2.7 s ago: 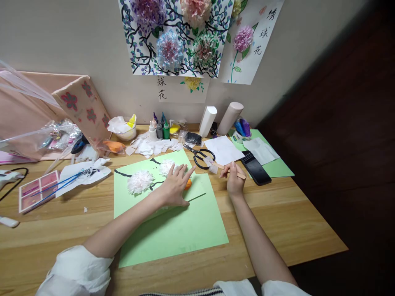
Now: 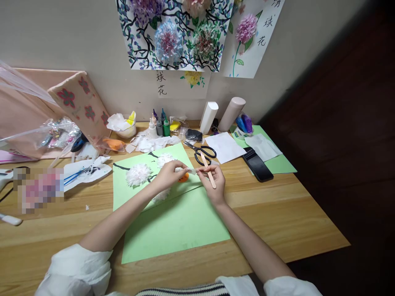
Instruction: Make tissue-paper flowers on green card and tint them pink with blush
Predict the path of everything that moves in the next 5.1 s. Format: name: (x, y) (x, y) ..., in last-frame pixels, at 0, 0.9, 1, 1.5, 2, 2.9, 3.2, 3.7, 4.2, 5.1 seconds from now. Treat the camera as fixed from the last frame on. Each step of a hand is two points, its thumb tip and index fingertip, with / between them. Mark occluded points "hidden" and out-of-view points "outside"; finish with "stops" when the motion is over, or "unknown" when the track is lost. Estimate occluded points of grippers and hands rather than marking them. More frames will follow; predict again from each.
flat wooden craft stick: (208, 170) (205, 177) (205, 177) (204, 170) (190, 169) (196, 182) (196, 180) (202, 175) (197, 176) (200, 173)
small white tissue petal: (193, 171) (192, 175) (192, 176) (190, 172) (181, 171) (181, 170) (182, 169) (182, 169) (182, 169) hidden
left hand: (190, 168)/(189, 173) (193, 172)/(188, 180) (192, 173)/(188, 180) (188, 165)/(188, 172) (180, 163)/(183, 162) (178, 164)/(183, 160) (178, 164)/(182, 160) (178, 164)/(181, 162) (178, 164)/(181, 162) (189, 170)/(187, 171)
right hand: (199, 173)/(206, 172) (198, 178)/(200, 179) (198, 179)/(200, 180) (196, 173)/(202, 173) (190, 178)/(185, 178) (199, 179)/(196, 188) (197, 177)/(194, 187) (209, 165)/(199, 177) (199, 169)/(193, 180) (215, 164)/(210, 175)

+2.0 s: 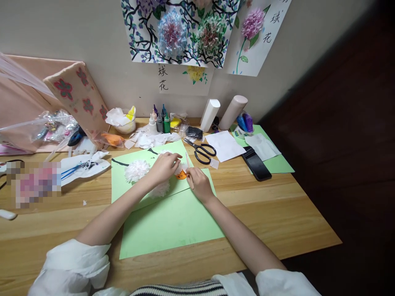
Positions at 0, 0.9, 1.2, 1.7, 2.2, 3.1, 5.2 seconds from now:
flat wooden craft stick: (189, 166) (196, 179) (195, 178) (202, 173) (197, 173) (200, 171) (196, 166)
left hand: (181, 160)/(183, 160) (178, 161)/(183, 157) (178, 161)/(182, 157) (178, 161)/(181, 159) (179, 161)/(181, 159) (189, 167)/(187, 168) (156, 137)/(157, 140)
right hand: (189, 175)/(185, 175) (200, 176)/(195, 185) (198, 174)/(194, 184) (209, 163)/(199, 174) (199, 167)/(193, 177) (215, 162)/(210, 173) unknown

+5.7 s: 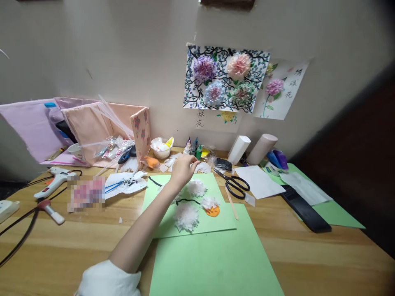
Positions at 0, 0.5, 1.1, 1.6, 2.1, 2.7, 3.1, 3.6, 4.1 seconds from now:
small white tissue square: (250, 200) (250, 200) (256, 199) (213, 213) (218, 209) (219, 210) (214, 206) stops
left hand: (198, 162)/(198, 164) (233, 220)/(236, 217) (229, 253)/(233, 246) (210, 230)/(219, 224) (210, 226)/(221, 216) (210, 228)/(222, 214) (211, 229)/(219, 218) (212, 232)/(224, 215) (212, 230)/(221, 213)

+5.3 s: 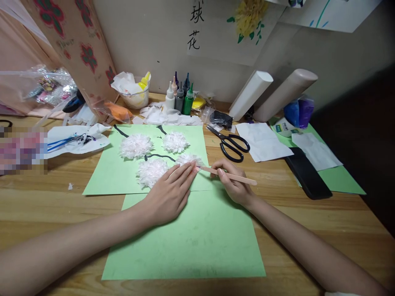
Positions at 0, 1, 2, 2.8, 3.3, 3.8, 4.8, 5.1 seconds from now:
left hand: (190, 192)/(200, 171) (188, 193)/(198, 181) (188, 193)/(200, 180) (187, 193)/(198, 175) (187, 194)/(197, 177) (188, 195)/(198, 179) (195, 190)/(202, 168) (198, 187)/(198, 165)
right hand: (218, 169)/(213, 176) (210, 167)/(207, 170) (211, 169)/(208, 172) (212, 172)/(210, 174) (211, 171)/(208, 173) stops

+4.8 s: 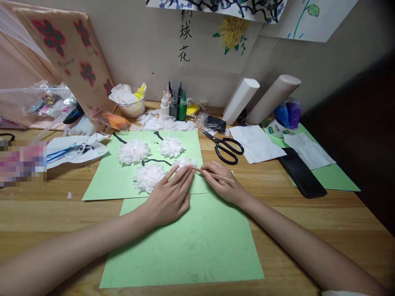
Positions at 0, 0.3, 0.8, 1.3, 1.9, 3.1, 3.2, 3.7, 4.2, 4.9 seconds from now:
flat wooden craft stick: (214, 175) (215, 176) (217, 177) (215, 180) (217, 180) (225, 177) (229, 174) (232, 176) (231, 178) (236, 177)
small white tissue scrap: hidden hidden hidden hidden hidden hidden hidden hidden (148, 113) (179, 125)
left hand: (191, 194)/(197, 171) (194, 190)/(193, 169) (193, 189)/(193, 169) (193, 190)/(192, 169) (192, 189)/(192, 170) (191, 189)/(195, 182) (193, 185)/(194, 177) (154, 132)/(154, 133) (147, 117)/(152, 118) (178, 134)/(182, 128)
right hand: (204, 172)/(201, 176) (205, 173)/(201, 176) (207, 172)/(205, 176) (205, 175)/(202, 179) (207, 175)/(205, 180) (216, 170)/(212, 176) (218, 166)/(212, 171) (220, 167)/(211, 170) (219, 169)/(211, 172) (224, 165)/(213, 159)

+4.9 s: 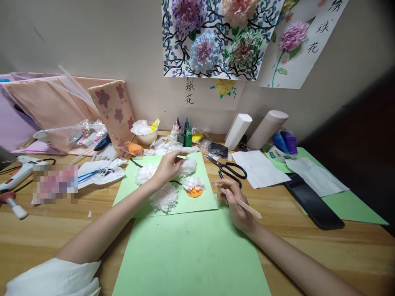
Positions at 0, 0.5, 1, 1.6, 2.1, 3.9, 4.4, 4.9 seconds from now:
flat wooden craft stick: (239, 201) (236, 200) (232, 192) (229, 195) (231, 195) hidden hidden hidden
small white tissue scrap: (187, 152) (193, 158) (209, 192) (207, 199) (213, 204) hidden hidden hidden
small white tissue scrap: hidden hidden hidden hidden hidden (163, 143) (167, 144) (198, 188)
left hand: (186, 160)/(189, 155) (195, 161)/(194, 158) (211, 188)/(212, 184) (202, 195)/(198, 198) (209, 213)/(208, 214) (166, 143)/(163, 144) (171, 145)/(168, 146) (198, 192)/(193, 190)
right hand: (227, 189)/(217, 184) (226, 189)/(217, 187) (215, 192)/(227, 192) (213, 196)/(222, 195) (217, 191)/(225, 195) unknown

